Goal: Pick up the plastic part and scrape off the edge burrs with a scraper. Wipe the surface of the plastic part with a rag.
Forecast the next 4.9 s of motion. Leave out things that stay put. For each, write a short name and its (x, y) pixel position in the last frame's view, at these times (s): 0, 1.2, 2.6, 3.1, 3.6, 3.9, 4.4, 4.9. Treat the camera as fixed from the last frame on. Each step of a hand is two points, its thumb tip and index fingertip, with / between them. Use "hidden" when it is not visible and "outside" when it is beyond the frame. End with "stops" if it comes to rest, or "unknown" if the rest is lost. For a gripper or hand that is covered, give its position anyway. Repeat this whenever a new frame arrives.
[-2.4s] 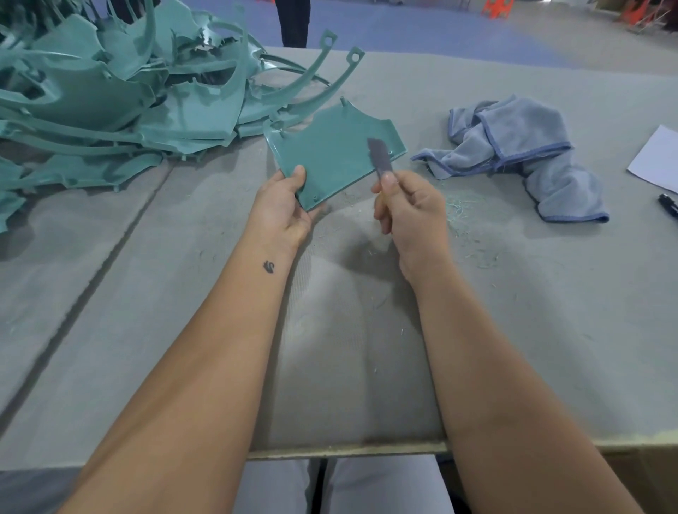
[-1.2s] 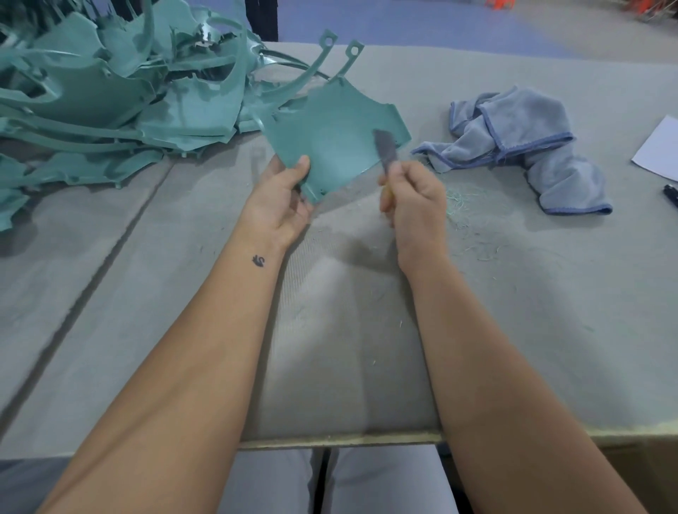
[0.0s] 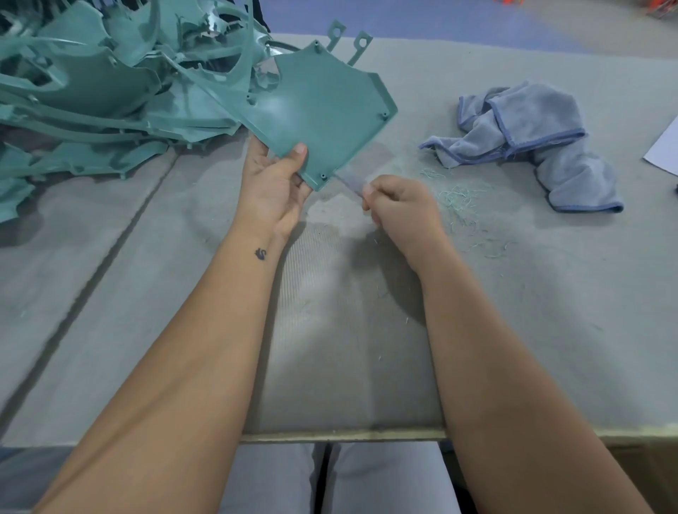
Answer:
teal plastic part with long curved arm: (318, 111) (319, 112) (354, 151) (359, 189) (358, 193) (359, 190) (356, 192) (352, 190)
yellow-handled scraper blade: (360, 189) (343, 180) (353, 211) hidden hidden hidden hidden hidden
blue-gray rag: (532, 138) (532, 138) (532, 138) (532, 138) (529, 132) (515, 130) (496, 157) (501, 184)
left hand: (309, 150)/(287, 115) (303, 149)/(298, 123) (325, 194)/(341, 162) (325, 182)/(319, 165) (324, 179)/(323, 164) (325, 178)/(325, 162) (323, 177)/(318, 162) (320, 175)/(318, 161)
right hand: (365, 187)/(367, 209) (347, 185)/(343, 201) (355, 140)/(360, 143) (402, 130)/(392, 148) (522, 143)/(511, 140) (463, 165)/(465, 170) (527, 118)/(523, 112) (561, 154)/(554, 160)

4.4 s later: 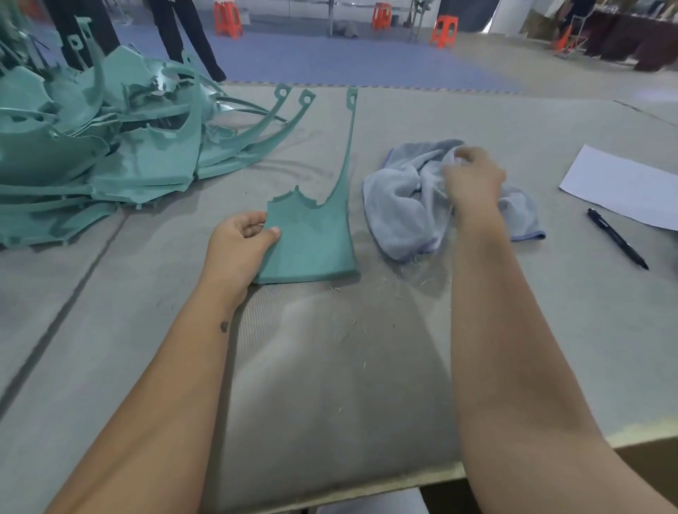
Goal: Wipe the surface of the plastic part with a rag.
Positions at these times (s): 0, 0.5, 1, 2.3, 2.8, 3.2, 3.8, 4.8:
teal plastic part with long curved arm: (310, 240) (306, 237) (300, 234) (269, 228) (268, 229) (271, 242) (273, 218) (280, 213)
blue-gray rag: (434, 198) (437, 228) (448, 229) (412, 241) (402, 236) (393, 232) (397, 232) (403, 239)
left hand: (276, 228)/(271, 214) (273, 226)/(271, 212) (265, 223)/(263, 212) (254, 210)/(260, 195) (248, 224)/(267, 194) (251, 221)/(270, 201) (236, 213)/(270, 207) (253, 221)/(270, 208)
right hand: (455, 164)/(452, 158) (484, 198)/(479, 204) (404, 184)/(392, 180) (271, 203)/(279, 193) (274, 185)/(277, 182) (256, 202)/(255, 209) (266, 241)/(271, 242) (256, 232)/(265, 240)

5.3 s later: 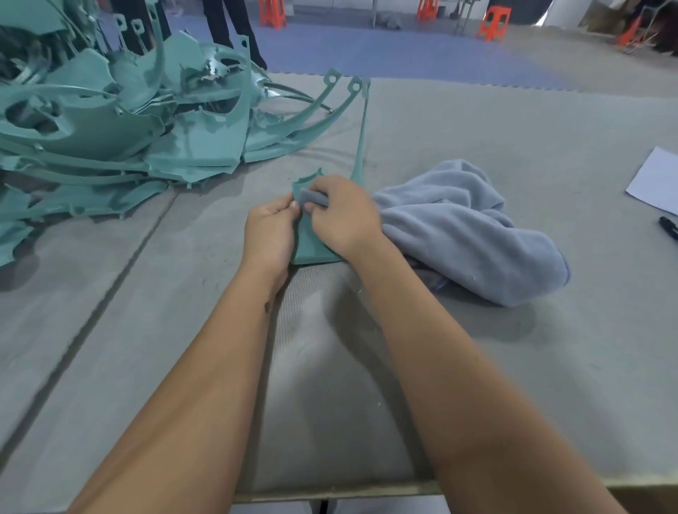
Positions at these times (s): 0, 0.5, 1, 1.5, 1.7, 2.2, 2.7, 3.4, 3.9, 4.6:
teal plastic part with long curved arm: (315, 228) (328, 223) (330, 211) (323, 198) (324, 200) (318, 174) (307, 186) (293, 170) (314, 220) (303, 169)
blue-gray rag: (461, 231) (478, 235) (472, 234) (503, 235) (488, 227) (477, 226) (476, 230) (468, 225) (513, 238) (470, 230)
left hand: (298, 209)/(317, 200) (298, 211)/(312, 214) (305, 206)/(318, 212) (283, 191)/(292, 183) (287, 184)/(297, 176) (338, 195)/(338, 180) (316, 209)/(316, 190) (305, 192)/(306, 177) (303, 234)/(312, 218) (320, 188)/(317, 175)
right hand: (312, 203)/(309, 206) (364, 216)/(359, 213) (338, 264)/(325, 257) (413, 183)/(414, 167) (375, 194)/(369, 182) (359, 182)/(370, 176) (373, 167)/(376, 176) (348, 180)/(346, 184) (472, 151)/(467, 157) (357, 171)/(358, 174)

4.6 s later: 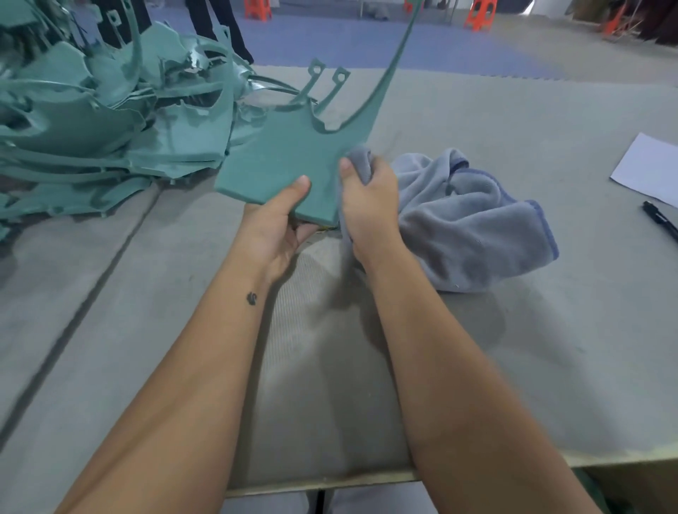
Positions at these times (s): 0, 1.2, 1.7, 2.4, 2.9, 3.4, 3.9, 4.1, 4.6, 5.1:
teal plastic part with long curved arm: (288, 162) (302, 196) (291, 208) (294, 192) (288, 192) (280, 187) (308, 210) (301, 208) (304, 215) (304, 214)
blue-gray rag: (458, 219) (468, 223) (440, 217) (449, 224) (452, 227) (466, 228) stops
left hand: (306, 181)/(303, 168) (270, 181)/(284, 172) (229, 174)/(285, 166) (261, 178)/(280, 165) (262, 186)/(266, 169) (244, 175)/(243, 154) (274, 180)/(281, 166) (274, 179)/(281, 169) (285, 182)/(292, 174) (279, 182)/(286, 173)
right hand: (344, 162)/(344, 166) (363, 141)/(378, 123) (277, 198)/(272, 191) (301, 246)/(292, 230) (302, 253)/(301, 254) (372, 161)/(375, 152) (353, 187)/(343, 176) (374, 163)/(371, 153) (352, 177)/(339, 168) (387, 167)/(389, 175)

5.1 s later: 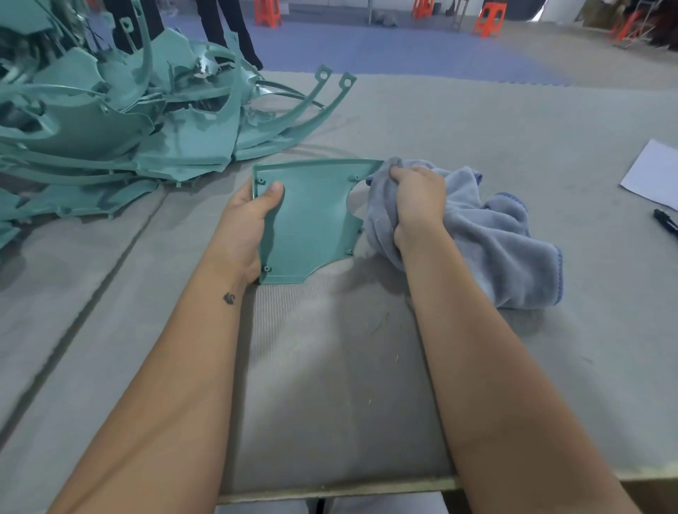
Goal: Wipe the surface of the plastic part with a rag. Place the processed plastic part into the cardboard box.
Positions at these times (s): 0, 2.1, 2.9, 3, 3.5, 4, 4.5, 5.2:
teal plastic part with long curved arm: (307, 217) (316, 221) (256, 181) (278, 186) (334, 153) (317, 162) outside outside
blue-gray rag: (475, 233) hidden (450, 235) (457, 240) stops
left hand: (282, 185)/(290, 177) (283, 188)/(300, 179) (235, 181)/(254, 167) (264, 198)/(271, 180) (273, 180)/(311, 198) (301, 185)/(299, 177) (643, 322)/(655, 307) outside

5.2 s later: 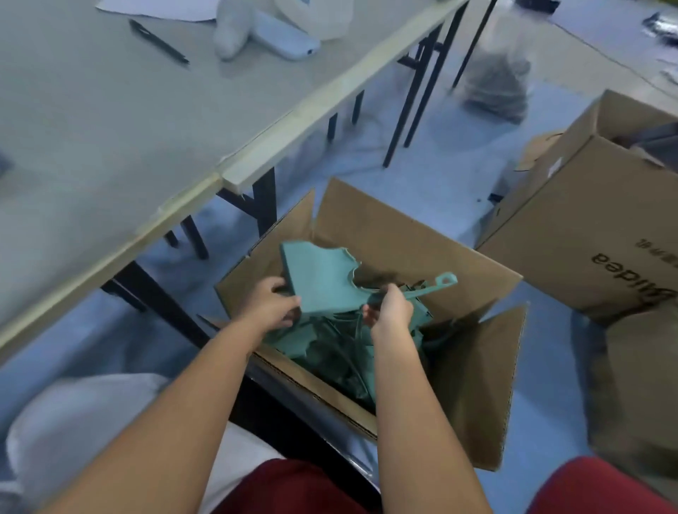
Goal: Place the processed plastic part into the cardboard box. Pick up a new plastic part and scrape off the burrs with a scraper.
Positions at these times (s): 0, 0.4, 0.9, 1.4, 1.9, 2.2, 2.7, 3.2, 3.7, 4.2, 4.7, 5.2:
teal plastic part with long curved arm: (323, 279) (369, 309) (328, 310) hidden hidden hidden hidden hidden hidden hidden hidden hidden
blue-gray rag: (4, 164) (4, 164) (4, 164) outside outside outside outside stops
left hand: (298, 300)/(291, 286) (284, 285)/(292, 288) (128, 113)/(157, 112) outside outside outside outside unknown
right hand: (381, 292)/(380, 295) (353, 337)/(350, 328) (143, 70)/(118, 51) outside outside outside outside outside outside outside outside outside

